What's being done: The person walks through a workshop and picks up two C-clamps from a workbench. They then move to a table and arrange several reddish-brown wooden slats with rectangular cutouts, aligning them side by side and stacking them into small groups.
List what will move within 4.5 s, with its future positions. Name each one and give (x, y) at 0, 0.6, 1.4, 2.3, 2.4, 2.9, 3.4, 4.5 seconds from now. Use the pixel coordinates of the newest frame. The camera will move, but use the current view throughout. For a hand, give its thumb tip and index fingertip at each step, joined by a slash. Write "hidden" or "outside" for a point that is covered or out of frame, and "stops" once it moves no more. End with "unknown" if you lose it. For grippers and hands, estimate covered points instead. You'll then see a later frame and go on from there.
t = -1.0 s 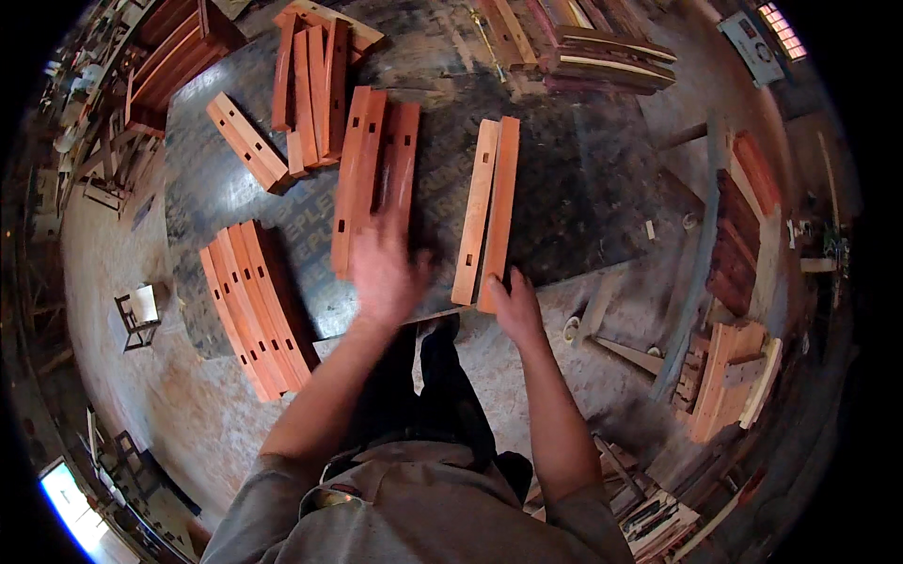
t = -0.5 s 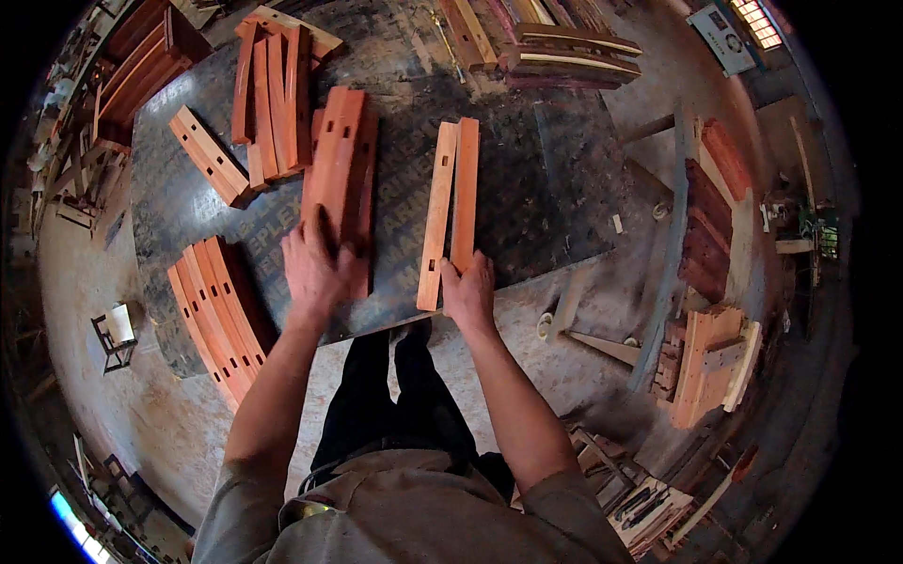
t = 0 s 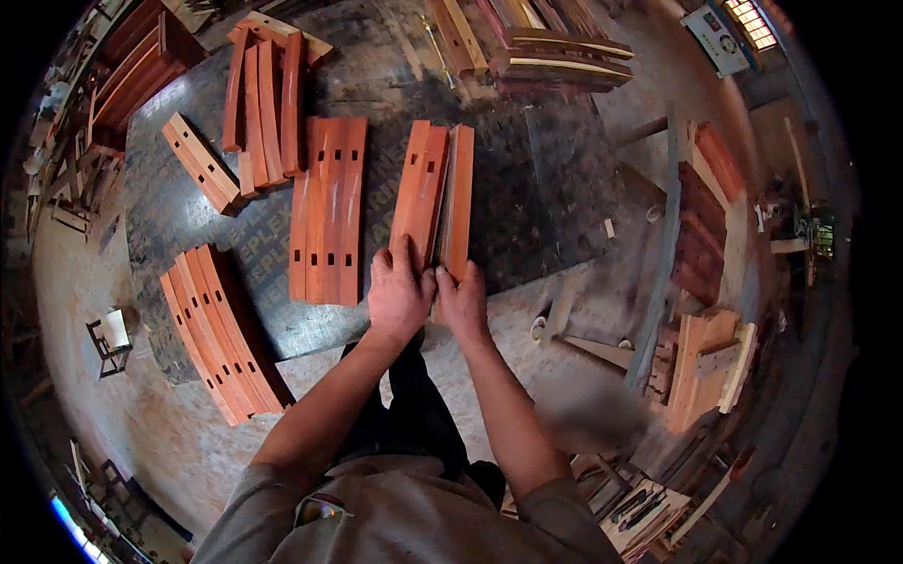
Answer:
pair of reddish slotted slats: (419, 202) (422, 219) (439, 222) (437, 222) (442, 221) hidden hidden hidden
glossy reddish slotted slat: (351, 209) (351, 209) (336, 207) (362, 207) (379, 213) (400, 218) (412, 220) (409, 219)
bunch of three reddish slotted slats: (319, 209) (319, 209) (319, 209) (319, 209) (319, 209) (319, 209) (321, 205) (380, 207)
left hand: (428, 272)/(401, 235) (403, 271)/(388, 238) (365, 303)/(352, 268) (397, 295)/(374, 252) (408, 303)/(388, 262) (418, 307)/(409, 269) (345, 267)/(302, 229) (390, 278)/(357, 236)
right hand: (438, 269)/(458, 264) (440, 269)/(456, 265) (423, 269)/(466, 248) stops

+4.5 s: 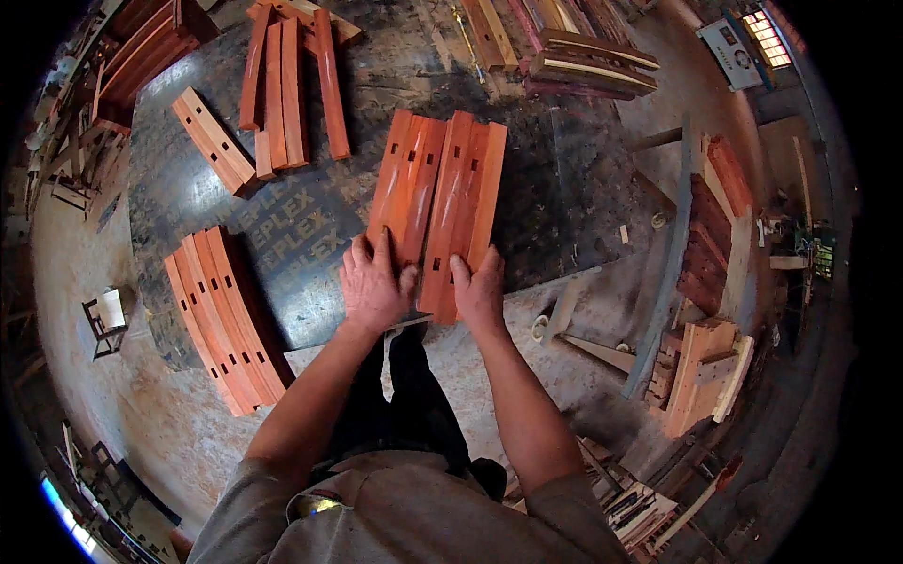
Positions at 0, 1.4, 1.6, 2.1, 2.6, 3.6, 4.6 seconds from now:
pale orange wooden slat: (487, 209) (491, 209) (491, 211) (487, 210) (494, 200) (494, 186) (496, 185)
bunch of three reddish slotted slats: (404, 197) (414, 217) (412, 211) (417, 204) (447, 207) (446, 220) (445, 220)
pair of pale slotted slats: (214, 141) (214, 141) (214, 141) (214, 141) (214, 141) (210, 133) (173, 140)
left hand: (409, 270)/(378, 225) (405, 266)/(393, 244) (403, 268)/(382, 238) (408, 269)/(385, 230) (439, 280)/(413, 245) (247, 144)/(209, 146) (266, 117)/(254, 125)
right hand: (454, 258)/(488, 243) (457, 259)/(486, 244) (458, 260)/(487, 245) (454, 259)/(487, 244) (469, 245)/(496, 228) (455, 223)/(483, 185) (453, 232)/(482, 191)

